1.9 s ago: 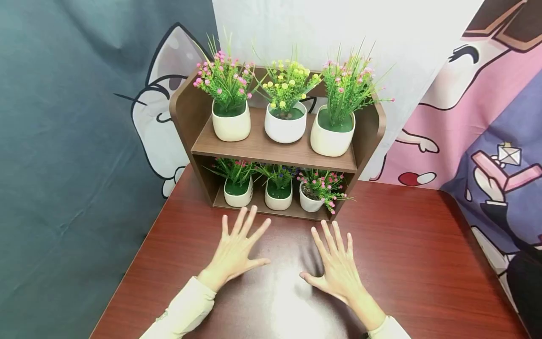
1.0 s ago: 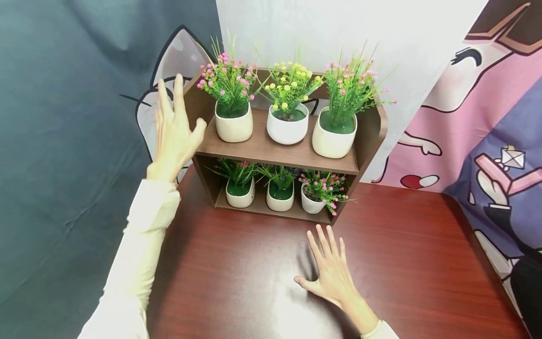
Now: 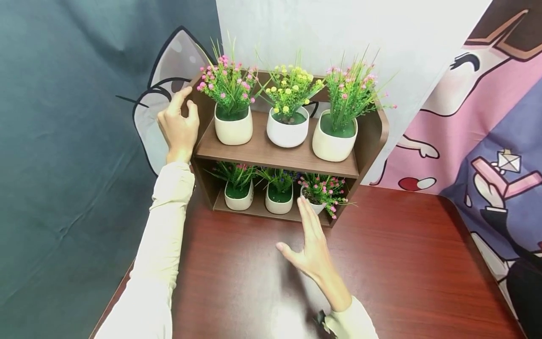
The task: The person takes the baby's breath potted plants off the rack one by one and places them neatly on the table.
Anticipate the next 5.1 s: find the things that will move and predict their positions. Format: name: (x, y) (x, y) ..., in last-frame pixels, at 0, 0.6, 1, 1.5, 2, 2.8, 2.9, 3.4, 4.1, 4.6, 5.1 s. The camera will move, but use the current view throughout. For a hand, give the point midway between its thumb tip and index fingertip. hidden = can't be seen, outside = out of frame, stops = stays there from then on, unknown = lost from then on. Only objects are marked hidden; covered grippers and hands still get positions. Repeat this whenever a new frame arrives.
pink flower plant in cream lettered pot: (232, 106) (232, 106) (229, 104) (233, 108) (237, 136) (305, 227) (320, 233) (372, 242) (366, 211) (358, 206) (353, 205)
right hand: (288, 222) (240, 134) (232, 116) (235, 122) (237, 155) (296, 247) (308, 254) (358, 257) (357, 221) (348, 213) (390, 223)

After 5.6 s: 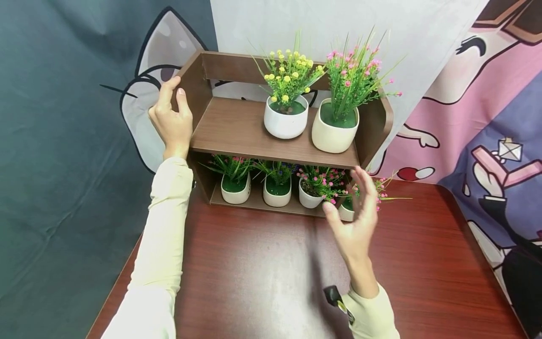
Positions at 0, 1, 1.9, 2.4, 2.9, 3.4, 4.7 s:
yellow flower plant in round white pot: (286, 101) (286, 99) (283, 96) (278, 99) (276, 122) (314, 200) (410, 213)
right hand: (344, 184) (294, 114) (289, 113) (283, 116) (281, 142) (321, 220) (406, 229)

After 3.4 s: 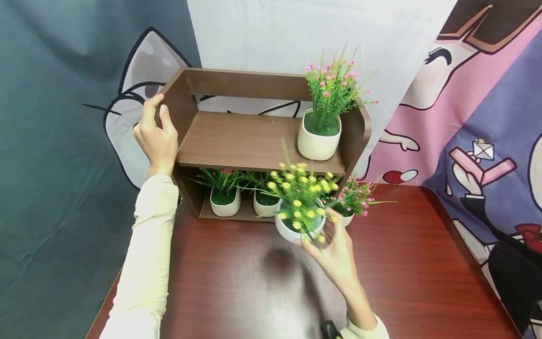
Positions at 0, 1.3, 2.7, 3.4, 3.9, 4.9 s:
yellow flower plant in round white pot: (301, 207) (395, 215) (373, 204) stops
right hand: (310, 226) (394, 232) (396, 233) (323, 180) (325, 148) (321, 133)

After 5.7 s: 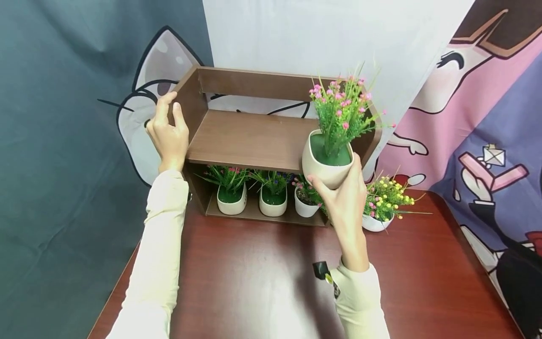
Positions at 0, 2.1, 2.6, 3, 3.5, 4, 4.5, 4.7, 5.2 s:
tall pink flower plant in cream pot: (334, 139) (449, 260) (444, 239) (428, 223) (417, 213) stops
right hand: (329, 161) (441, 283) (439, 260) (426, 242) (414, 228) (416, 230) (407, 252) (390, 256) (337, 250)

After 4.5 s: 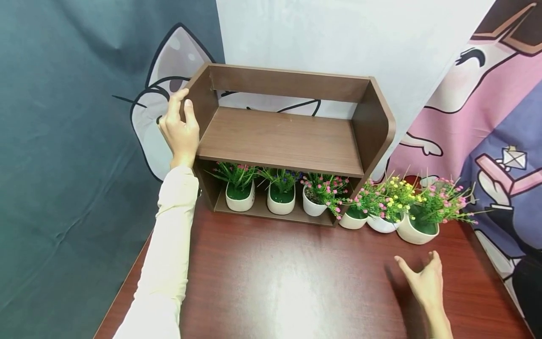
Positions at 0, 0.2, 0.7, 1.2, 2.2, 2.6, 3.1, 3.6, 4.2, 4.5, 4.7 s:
pink flower plant in small round white pot: (318, 195) (318, 195) (318, 195) (318, 195) (319, 193) (318, 199) (318, 206) (346, 236) (370, 240) (373, 235) (371, 234)
right hand: (418, 255) (400, 258) (345, 250) (317, 224) (314, 203) (310, 212) (311, 217) (335, 240) (360, 244) stops

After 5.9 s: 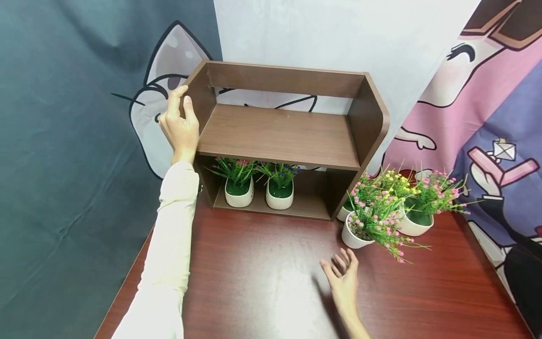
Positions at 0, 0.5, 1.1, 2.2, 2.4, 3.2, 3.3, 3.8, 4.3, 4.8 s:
purple flower plant in cream lettered pot: (280, 186) (280, 186) (280, 185) (292, 205) (296, 214) (318, 242) (321, 247) (353, 282) (411, 296) (422, 274)
right hand: (336, 256) (300, 220) (282, 193) (292, 215) (297, 225) (315, 256) (319, 260) (351, 294) (396, 311) (413, 288)

